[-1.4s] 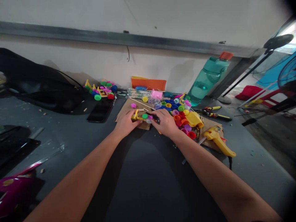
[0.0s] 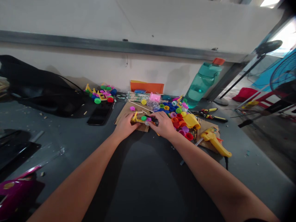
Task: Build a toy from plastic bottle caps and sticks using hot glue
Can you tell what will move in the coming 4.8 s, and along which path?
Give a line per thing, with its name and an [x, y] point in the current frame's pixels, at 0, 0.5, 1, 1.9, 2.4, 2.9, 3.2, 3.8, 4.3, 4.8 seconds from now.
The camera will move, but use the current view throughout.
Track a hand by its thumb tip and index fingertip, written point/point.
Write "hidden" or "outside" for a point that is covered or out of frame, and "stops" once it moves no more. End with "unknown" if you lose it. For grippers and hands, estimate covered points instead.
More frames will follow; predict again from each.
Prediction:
left hand: [139, 124]/[139, 114] [139, 124]/[139, 114] [139, 124]/[139, 114] [139, 124]/[138, 113] [139, 123]/[138, 113] [139, 123]/[138, 113] [138, 123]/[138, 113] [138, 123]/[137, 112] [130, 123]/[135, 111] [123, 117]/[127, 110]
right hand: [150, 122]/[149, 117] [150, 122]/[150, 117] [151, 121]/[150, 119] [151, 121]/[150, 120] [151, 121]/[148, 120] [150, 122]/[149, 117] [148, 125]/[149, 118] [149, 124]/[149, 121] [152, 124]/[149, 120] [160, 113]/[157, 107]

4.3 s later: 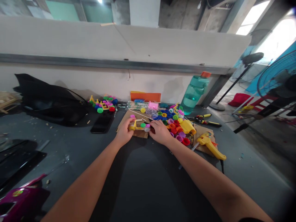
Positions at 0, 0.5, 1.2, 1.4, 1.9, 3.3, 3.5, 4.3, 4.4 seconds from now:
pink bottle cap: [133, 117] [133, 117] [133, 117] [133, 117] [142, 108] [166, 147] [165, 147] [164, 144] [164, 145]
left hand: [131, 130]/[136, 119] [124, 125]/[128, 118] [124, 124]/[127, 118] [124, 124]/[126, 117] [123, 125]/[125, 116] [169, 148]/[168, 148] [169, 148]/[166, 147] [165, 143]/[162, 143] [165, 144]/[162, 143]
right hand: [151, 131]/[149, 127] [158, 120]/[155, 115] [138, 113]/[135, 113] [135, 113]/[133, 111] [142, 110]/[142, 109] [170, 151]/[166, 148] [171, 150]/[165, 147] [167, 145]/[164, 141] [166, 145]/[164, 143]

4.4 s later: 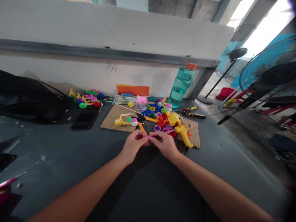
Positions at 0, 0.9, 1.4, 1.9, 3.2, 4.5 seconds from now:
small pink piece: hidden hidden hidden hidden [156, 135] [152, 142]
left hand: [149, 138]/[146, 137] [152, 139]/[152, 140] [151, 138]/[151, 143] [150, 137]/[150, 143] [150, 138]/[151, 138] [151, 138]/[152, 147]
right hand: [151, 138]/[149, 137] [154, 140]/[151, 140] [154, 141]/[150, 141] [154, 142]/[149, 140] [158, 136]/[155, 134] [153, 142]/[149, 139]

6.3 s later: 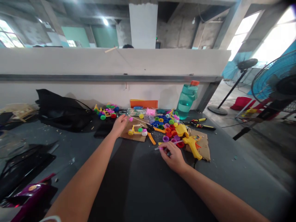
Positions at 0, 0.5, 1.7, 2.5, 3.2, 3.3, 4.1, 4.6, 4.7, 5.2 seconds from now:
small pink piece: [161, 149] [161, 151] [159, 156] [159, 151] [157, 148] [157, 149] [159, 150] [158, 148] stops
left hand: [127, 120]/[127, 115] [158, 148]/[157, 157] [161, 152]/[161, 163] [160, 150]/[160, 155] [156, 145]/[158, 153] [157, 147]/[160, 156] [161, 150]/[162, 153] [158, 146]/[162, 153] [159, 147]/[162, 154] [158, 146]/[160, 151]
right hand: [162, 150]/[160, 150] [162, 151]/[160, 150] [159, 158]/[158, 153] [162, 152]/[156, 148] [159, 150]/[155, 143] [159, 150]/[156, 147] [160, 150]/[158, 150] [160, 149]/[157, 148] [161, 148]/[157, 148] [161, 148]/[155, 146]

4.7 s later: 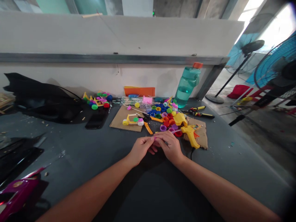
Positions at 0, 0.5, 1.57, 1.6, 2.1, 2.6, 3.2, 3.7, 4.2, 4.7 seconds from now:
left hand: [155, 137]/[159, 144] [154, 136]/[156, 141] [155, 138]/[155, 142] [154, 137]/[155, 142] [156, 138]/[156, 143] [156, 139]/[155, 142] [153, 136]/[155, 139] [154, 138]/[151, 140] [153, 141]/[150, 143] [157, 143]/[152, 145]
right hand: [157, 138]/[153, 138] [157, 139]/[151, 136] [157, 139]/[152, 138] [157, 139]/[152, 137] [157, 140]/[154, 141] [158, 140]/[155, 141] [160, 137]/[157, 137] [162, 137]/[159, 136] [129, 105]/[130, 106] [131, 109]/[129, 109]

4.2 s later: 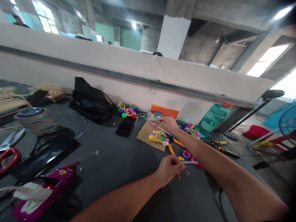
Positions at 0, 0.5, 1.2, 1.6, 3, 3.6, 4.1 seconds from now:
left hand: [189, 166]/[181, 167] [189, 169]/[182, 169] [175, 148]/[176, 156] [176, 150]/[177, 153] [153, 121]/[153, 123] [155, 120]/[152, 123] [149, 119]/[148, 120]
right hand: [160, 122]/[159, 123] [157, 125]/[155, 124] [155, 124]/[155, 125] [161, 122]/[158, 117] [154, 122]/[152, 119] [155, 123]/[152, 120] [153, 124]/[152, 122]

